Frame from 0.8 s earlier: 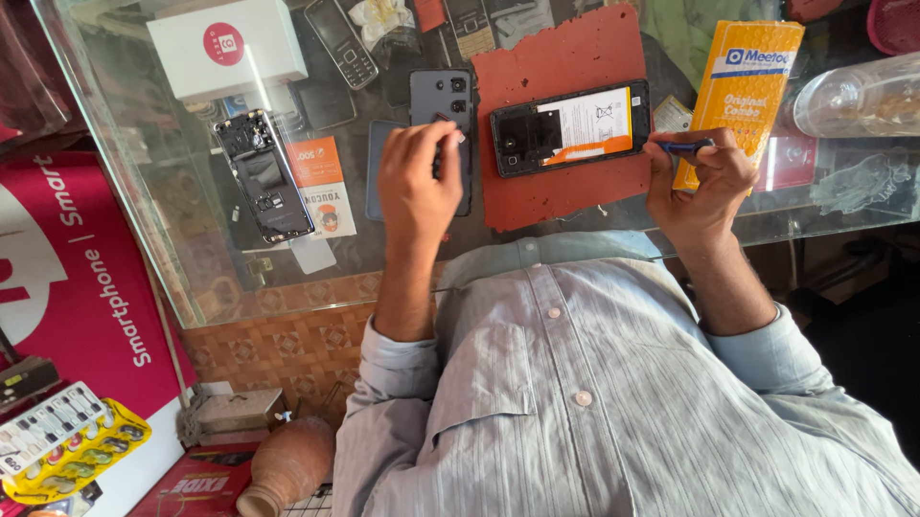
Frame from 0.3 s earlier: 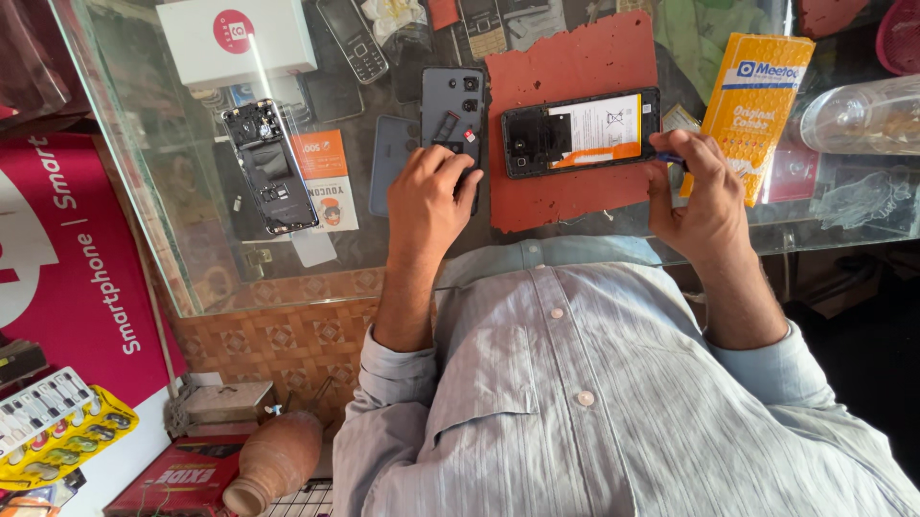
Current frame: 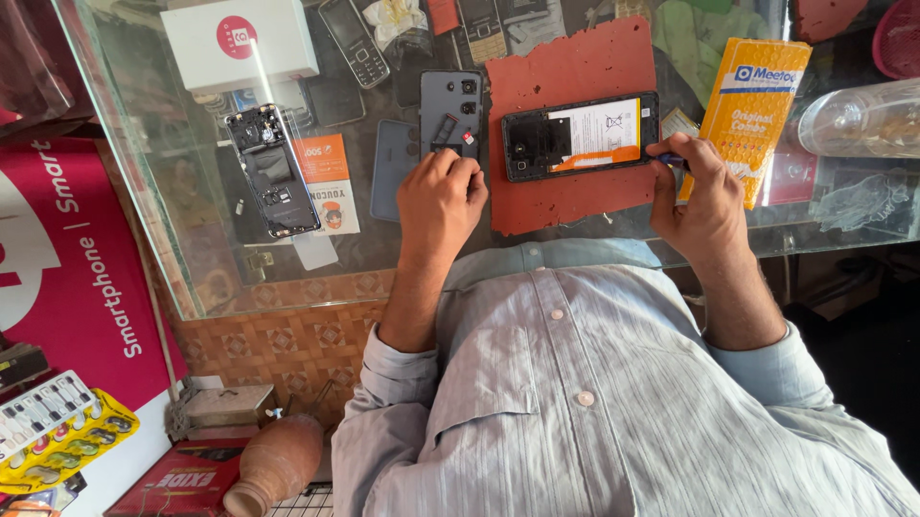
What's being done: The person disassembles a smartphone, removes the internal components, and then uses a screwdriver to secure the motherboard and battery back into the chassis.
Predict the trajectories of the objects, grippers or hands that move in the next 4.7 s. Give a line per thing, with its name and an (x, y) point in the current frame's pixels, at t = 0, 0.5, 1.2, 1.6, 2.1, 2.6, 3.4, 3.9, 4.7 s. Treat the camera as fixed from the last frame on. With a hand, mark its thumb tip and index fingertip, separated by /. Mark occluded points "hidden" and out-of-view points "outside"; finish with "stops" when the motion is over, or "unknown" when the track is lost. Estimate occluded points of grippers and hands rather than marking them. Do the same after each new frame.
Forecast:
blue precision screwdriver: (670, 159) (666, 164) (662, 162) (669, 160) (668, 162) (673, 162) (672, 161) (674, 160) (665, 202)
left hand: (476, 174)/(470, 177) (472, 136)/(466, 133) (475, 129)/(464, 134) (455, 135)/(445, 127) (455, 141)/(434, 123) (448, 138)/(420, 120) (457, 138)/(438, 126) (456, 138)/(436, 129) (584, 196)/(548, 165)
right hand: (659, 163)/(680, 135) (656, 168)/(674, 140) (656, 168)/(672, 139) (661, 165)/(678, 133) (660, 166)/(677, 135) (665, 167)/(680, 135) (664, 166)/(679, 135) (665, 165)/(686, 133) (634, 203)/(710, 183)

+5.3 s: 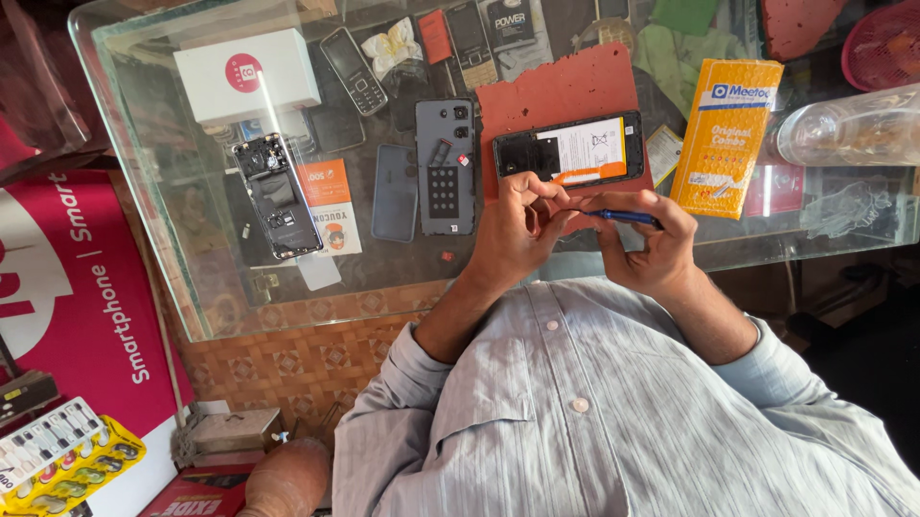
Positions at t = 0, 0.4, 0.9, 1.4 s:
blue precision screwdriver: (621, 215) (573, 207) (521, 181) hidden
left hand: (573, 209)/(539, 185) (561, 203)/(532, 180) (529, 186)/(499, 166) (485, 185)/(460, 150)
right hand: (600, 218)/(646, 190) (577, 221)/(581, 194) (559, 195)/(549, 174) (512, 165)/(489, 136)

